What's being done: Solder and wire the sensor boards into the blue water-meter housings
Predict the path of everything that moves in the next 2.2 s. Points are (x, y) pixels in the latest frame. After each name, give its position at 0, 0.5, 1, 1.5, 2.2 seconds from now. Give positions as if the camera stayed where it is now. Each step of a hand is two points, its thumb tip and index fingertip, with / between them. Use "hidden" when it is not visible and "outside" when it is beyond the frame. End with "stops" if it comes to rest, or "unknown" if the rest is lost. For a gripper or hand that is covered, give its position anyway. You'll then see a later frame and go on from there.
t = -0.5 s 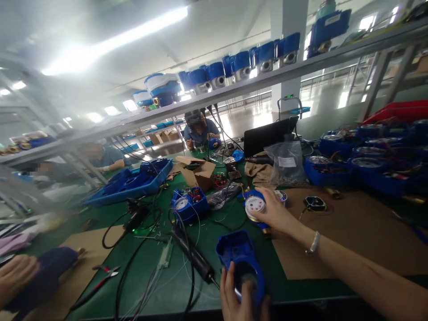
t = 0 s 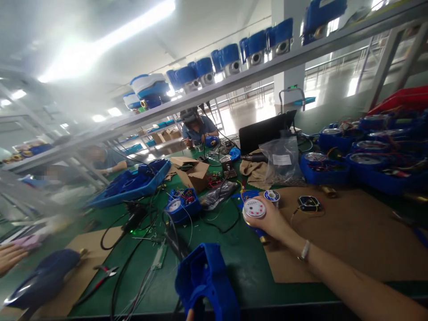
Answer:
blue housing cover with round opening: (224, 256) (219, 247) (214, 239) stops
water meter with white dial and brass fittings: (254, 210) (316, 265) (294, 243) (305, 234) (307, 262)
right hand: (248, 217)/(252, 201) (309, 277)/(305, 242) (295, 256)/(285, 228) (301, 216)/(289, 204) (279, 213)/(277, 217)

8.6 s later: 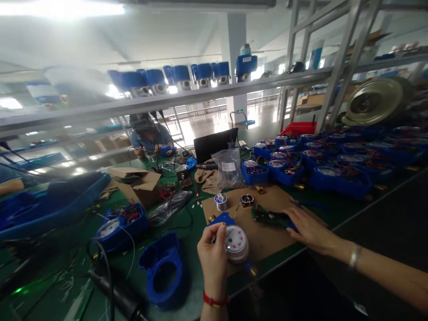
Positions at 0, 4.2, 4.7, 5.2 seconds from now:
green and black wire stripper: (274, 218) hidden hidden (275, 202)

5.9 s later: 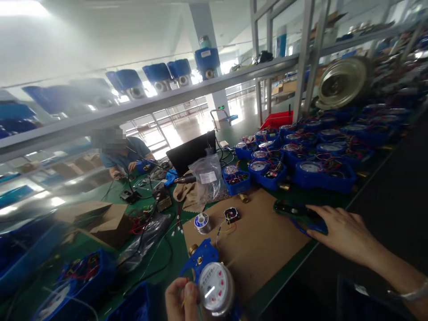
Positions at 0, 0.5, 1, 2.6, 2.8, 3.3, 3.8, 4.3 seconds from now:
blue-handled cutting pliers: (288, 217) (298, 215) (289, 228) (182, 276) (183, 276) (182, 279) (226, 211) (175, 270)
right hand: (309, 226)/(306, 206) (299, 223)/(299, 215) (300, 218)/(294, 225) (206, 280)/(207, 282) (206, 278)/(210, 287) (206, 278)/(210, 291) (243, 212)/(238, 221) (209, 265)/(205, 258)

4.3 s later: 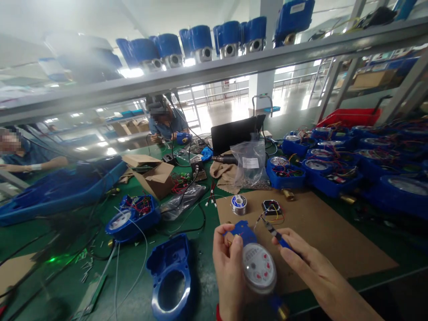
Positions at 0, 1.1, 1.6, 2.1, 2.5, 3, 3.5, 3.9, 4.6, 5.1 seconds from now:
blue-handled cutting pliers: (280, 239) (266, 244) (266, 246) (313, 188) (276, 226) (264, 235) (267, 238) (265, 240) (266, 241) (276, 206)
left hand: (238, 234)/(233, 230) (241, 232)/(241, 243) (243, 234)/(240, 244) (232, 233)/(232, 246) (233, 238)/(229, 232) (235, 234)/(233, 244) (235, 232)/(234, 245) (237, 233)/(234, 245) (243, 233)/(240, 244) (233, 234)/(231, 245)
right hand: (283, 248)/(267, 238) (266, 250)/(265, 260) (264, 249)/(269, 265) (315, 191)/(300, 192) (281, 235)/(269, 232) (266, 244)/(266, 255) (264, 245)/(263, 255) (263, 246)/(263, 254) (264, 245)/(271, 255) (276, 216)/(273, 226)

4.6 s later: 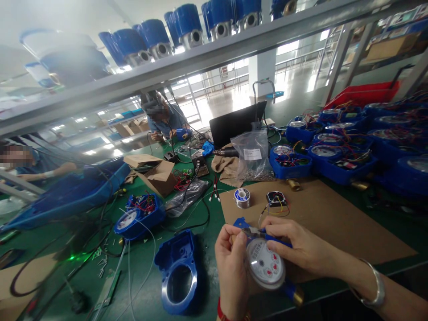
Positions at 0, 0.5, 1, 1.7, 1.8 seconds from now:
blue-handled cutting pliers: (268, 237) (278, 199) (265, 221) (263, 232) (263, 232)
left hand: (244, 230)/(241, 240) (233, 231)/(233, 242) (232, 230)/(236, 239) (240, 226)/(241, 234) (240, 227)/(241, 235)
right hand: (266, 242)/(274, 251) (278, 212)/(276, 220) (266, 228)/(263, 238) (262, 239)/(271, 247) (261, 239)/(271, 248)

